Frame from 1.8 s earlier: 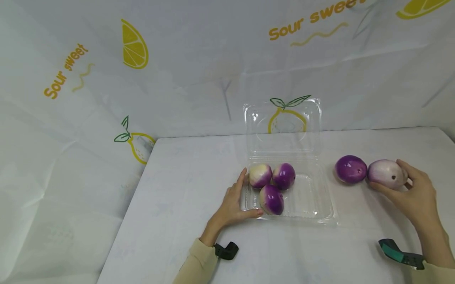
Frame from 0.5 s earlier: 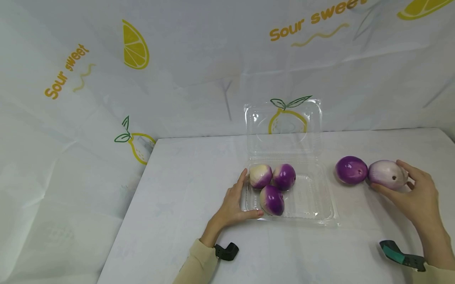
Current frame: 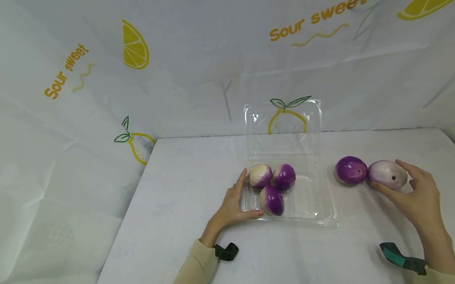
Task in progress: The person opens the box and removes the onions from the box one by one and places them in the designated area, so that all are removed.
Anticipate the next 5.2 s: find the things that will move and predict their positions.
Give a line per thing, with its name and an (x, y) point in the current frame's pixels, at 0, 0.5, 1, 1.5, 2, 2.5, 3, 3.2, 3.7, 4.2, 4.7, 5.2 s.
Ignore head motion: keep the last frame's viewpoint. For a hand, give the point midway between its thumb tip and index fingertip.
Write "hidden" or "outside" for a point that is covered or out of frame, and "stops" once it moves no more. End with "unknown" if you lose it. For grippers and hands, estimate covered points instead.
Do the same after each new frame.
right hand: (395, 173) (383, 166) (367, 163) (343, 164) (324, 166) (303, 170) (293, 174) stops

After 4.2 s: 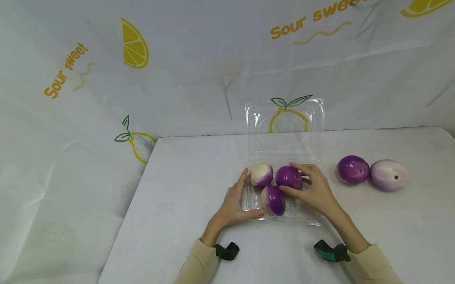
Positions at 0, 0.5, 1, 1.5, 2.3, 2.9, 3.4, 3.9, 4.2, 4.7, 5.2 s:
purple onion: (289, 179) (289, 179) (292, 175) (297, 172) (322, 165) (356, 160) (386, 157) (410, 158) (424, 159) (437, 167) (439, 174)
right hand: (292, 177) (293, 177) (294, 176) (299, 173) (325, 166) (361, 160) (391, 157) (418, 153) (435, 154) outside outside

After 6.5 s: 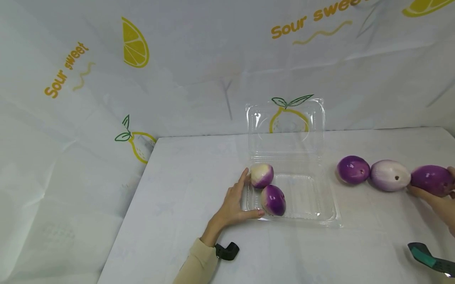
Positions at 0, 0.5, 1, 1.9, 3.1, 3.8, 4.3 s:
right hand: (446, 177) (445, 176) (446, 176) (449, 174) (366, 166) (322, 173) (298, 180)

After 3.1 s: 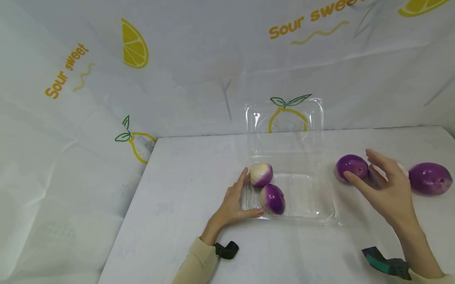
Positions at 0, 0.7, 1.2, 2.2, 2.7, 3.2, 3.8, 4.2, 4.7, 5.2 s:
purple onion: (272, 199) (272, 199) (272, 199) (272, 199) (272, 199) (273, 199) (275, 197) (278, 195) (283, 192) (296, 188)
right hand: (364, 164) (320, 171) (297, 179) (281, 191) (279, 196) (277, 199) (278, 199) (279, 198) (285, 194) (299, 189)

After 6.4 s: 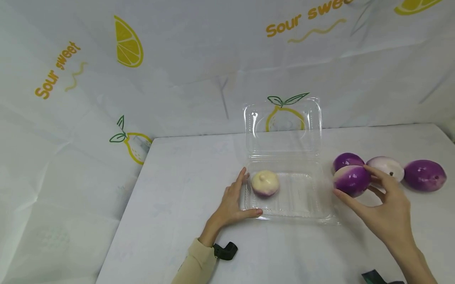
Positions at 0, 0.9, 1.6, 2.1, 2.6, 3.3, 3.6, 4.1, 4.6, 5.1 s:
purple onion: (352, 181) (366, 188) (370, 192) stops
right hand: (358, 183) (371, 188) (374, 190) (374, 188) (374, 186) (374, 186) (374, 186) (376, 184) (368, 180) (345, 175)

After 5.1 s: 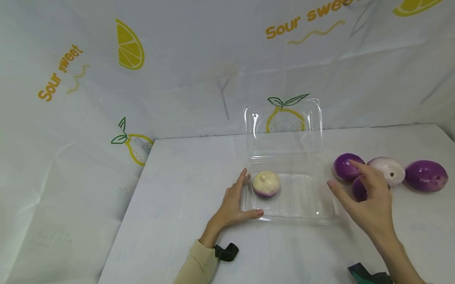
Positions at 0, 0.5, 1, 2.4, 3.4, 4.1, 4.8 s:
cream and purple onion: (266, 184) (266, 184) (266, 184) (267, 184) (269, 182) (274, 177) (296, 177)
right hand: (346, 176) (312, 176) (292, 175) (275, 184) (275, 183) (279, 177) (298, 178)

